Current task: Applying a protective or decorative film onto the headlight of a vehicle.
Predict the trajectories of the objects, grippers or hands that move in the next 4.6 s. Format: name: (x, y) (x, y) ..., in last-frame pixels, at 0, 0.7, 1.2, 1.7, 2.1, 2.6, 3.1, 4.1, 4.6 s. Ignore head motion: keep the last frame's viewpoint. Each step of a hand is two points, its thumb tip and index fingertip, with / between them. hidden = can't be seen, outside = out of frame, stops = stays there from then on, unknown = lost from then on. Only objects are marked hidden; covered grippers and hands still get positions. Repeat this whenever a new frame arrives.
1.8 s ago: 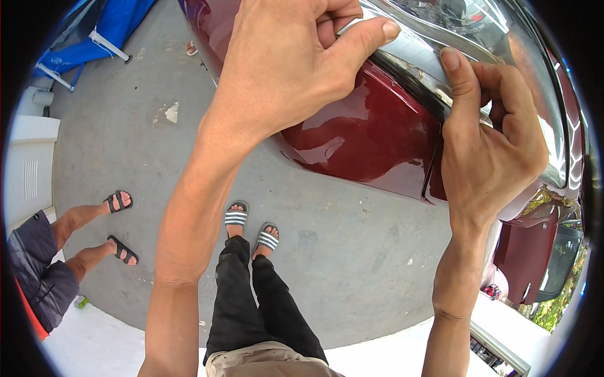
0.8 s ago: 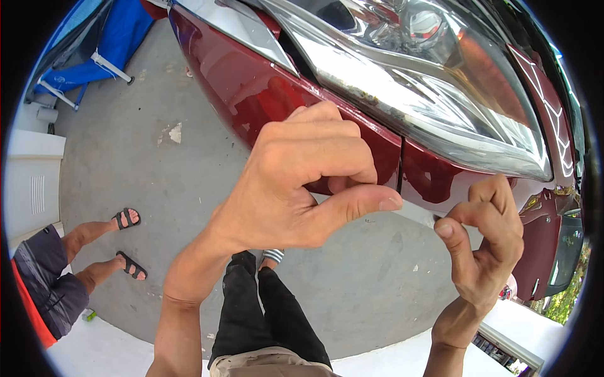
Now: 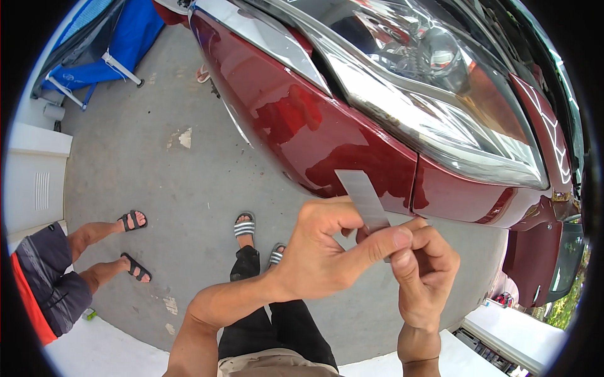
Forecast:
silver metal cutter blade: (368, 207) (397, 100) (401, 91) (404, 92) (402, 88) (406, 97) stops
left hand: (397, 251)/(392, 241) (374, 86)/(349, 98) (377, 66)/(333, 101) (376, 68)/(336, 101) (376, 69)/(345, 106) (376, 77)/(341, 110) (376, 73)/(346, 107) (373, 72)/(336, 108) (372, 77)/(339, 109)
right hand: (392, 248)/(398, 253) (430, 112)/(452, 135) (420, 98)/(449, 122) (422, 92)/(449, 112) (421, 94)/(450, 109) (425, 108)/(452, 118) (423, 103)/(447, 117) (426, 110)/(450, 121) (427, 112)/(449, 124)

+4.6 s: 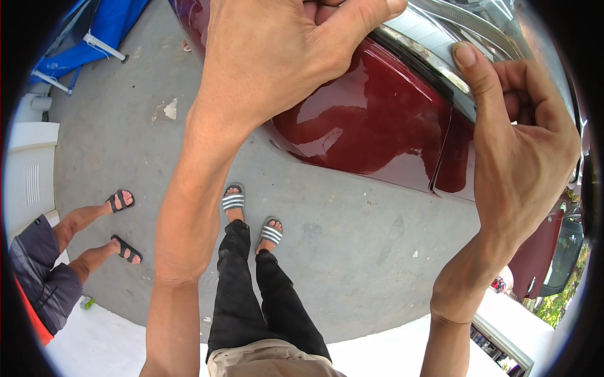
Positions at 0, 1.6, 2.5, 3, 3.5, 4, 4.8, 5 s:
silver metal cutter blade: (423, 31) (459, 42) (422, 25) (419, 31) (419, 26) (423, 30) (413, 24) (419, 28)
left hand: (380, 2)/(335, 36) outside/(387, 25) outside/(311, 12) (453, 22)/(342, 25) (418, 1)/(327, 20) (382, 4)/(311, 21) outside/(325, 21) (386, 4)/(315, 27)
right hand: (455, 53)/(478, 77) (486, 85)/(484, 79) (453, 45)/(468, 51) (448, 52)/(464, 54) (443, 37)/(462, 47) (449, 44)/(468, 53) (448, 44)/(465, 48) (454, 44)/(468, 53)

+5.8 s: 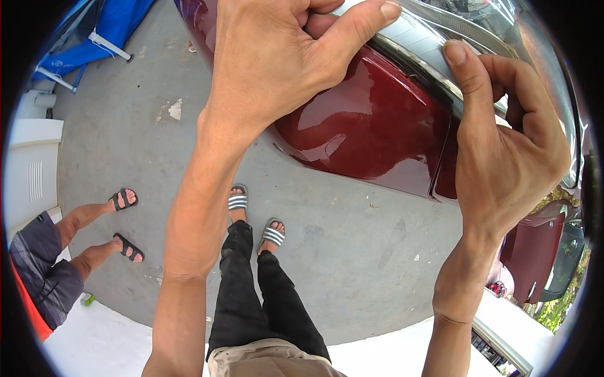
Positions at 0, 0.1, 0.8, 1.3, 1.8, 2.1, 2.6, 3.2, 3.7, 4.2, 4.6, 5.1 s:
silver metal cutter blade: (413, 37) (412, 36) (414, 31) (413, 33) (414, 36) (417, 43) (449, 107) (426, 250) (418, 288) (326, 237) (278, 264) (406, 277)
left hand: (381, 11)/(318, 35) (380, 7)/(319, 33) (383, 8)/(316, 34) (377, 10)/(315, 37) (377, 11)/(318, 39) (382, 18)/(326, 42) (404, 101)/(355, 81) (390, 191)/(354, 191) (396, 175)/(400, 104) (314, 245)/(305, 250) (302, 249)/(292, 243) (364, 136)/(341, 43)
right hand: (451, 50)/(467, 58) (449, 51)/(467, 60) (456, 53)/(469, 60) (450, 56)/(465, 60) (448, 57)/(464, 62) (456, 61)/(473, 69) (486, 124)/(499, 141) (432, 256)/(432, 264) (427, 290)/(410, 298) (335, 251)/(332, 241) (290, 267)/(287, 264) (414, 277)/(404, 271)

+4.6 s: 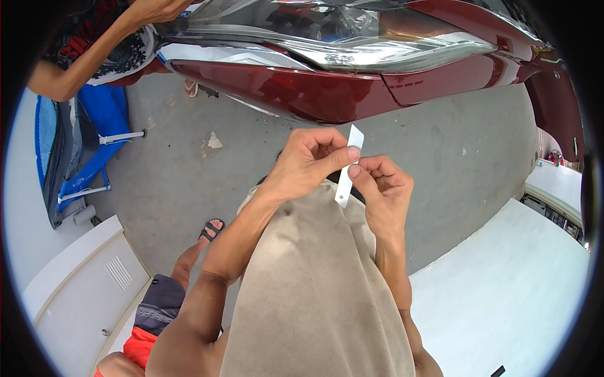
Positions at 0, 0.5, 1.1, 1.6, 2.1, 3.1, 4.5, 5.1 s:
silver metal cutter blade: (349, 166) (427, 153) (403, 94) (406, 101) (402, 98) (364, 96) (408, 101) (379, 99)
left hand: (354, 152)/(350, 156) (355, 90)/(314, 53) (305, 81)/(311, 93) (287, 68)/(287, 84) (286, 75)/(283, 89) (289, 77)/(284, 90) (287, 82)/(281, 92) (292, 84)/(277, 91)
right hand: (354, 164)/(353, 165) (430, 151)/(425, 151) (400, 97)/(401, 99) (405, 91)/(411, 84) (401, 89)/(407, 83) (361, 91)/(365, 82) (403, 93)/(408, 89) (384, 92)/(387, 86)

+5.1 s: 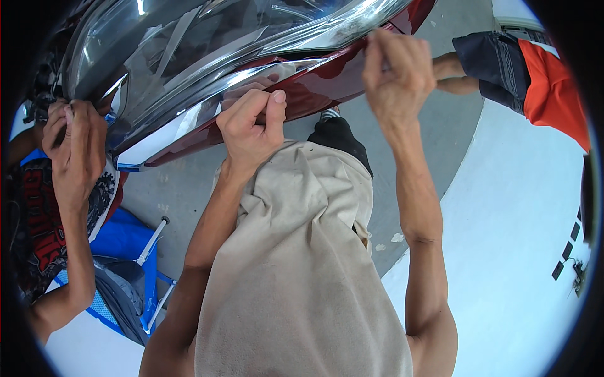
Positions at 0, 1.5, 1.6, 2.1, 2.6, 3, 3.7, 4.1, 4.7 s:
silver metal cutter blade: (379, 49) (391, 40) (395, 44) (415, 70) (434, 98) (447, 122) (381, 132) (381, 144) (426, 108)
left hand: (282, 91)/(273, 108) (287, 90)/(278, 104) (287, 89)/(278, 103) (290, 89)/(282, 103) (281, 103)/(281, 94) (367, 91)/(362, 35) (367, 125)/(353, 110) (373, 111)/(371, 124) (381, 83)/(381, 33)
right hand: (378, 38)/(378, 31) (384, 34)/(384, 27) (370, 47)/(368, 40) (370, 42)/(371, 35) (381, 37)/(383, 32) (450, 110)/(451, 111) (395, 115)/(390, 102) (390, 125)/(385, 113) (436, 87)/(428, 83)

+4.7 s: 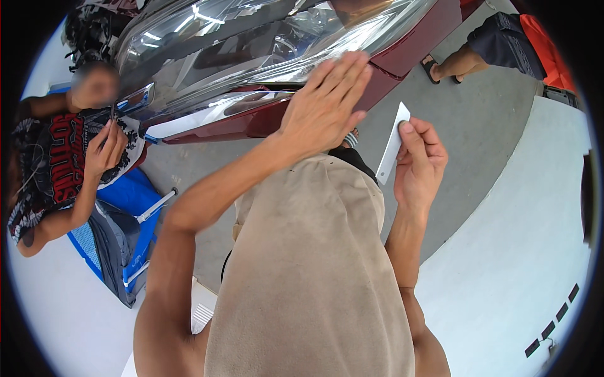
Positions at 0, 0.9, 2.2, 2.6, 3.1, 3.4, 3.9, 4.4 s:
silver metal cutter blade: (393, 143) (389, 137) (365, 93) (363, 31) (326, 0) outside outside outside
left hand: (362, 115)/(366, 67) (291, 126)/(299, 85) (336, 87)/(351, 100) (333, 35)/(332, 44) (301, 15)/(289, 21) (279, 8)/(270, 11) outside/(270, 10) outside
right hand: (405, 123)/(402, 119) (405, 123)/(400, 122) (378, 86)/(375, 84) (384, 28)/(385, 34) outside/(373, 1) outside outside outside

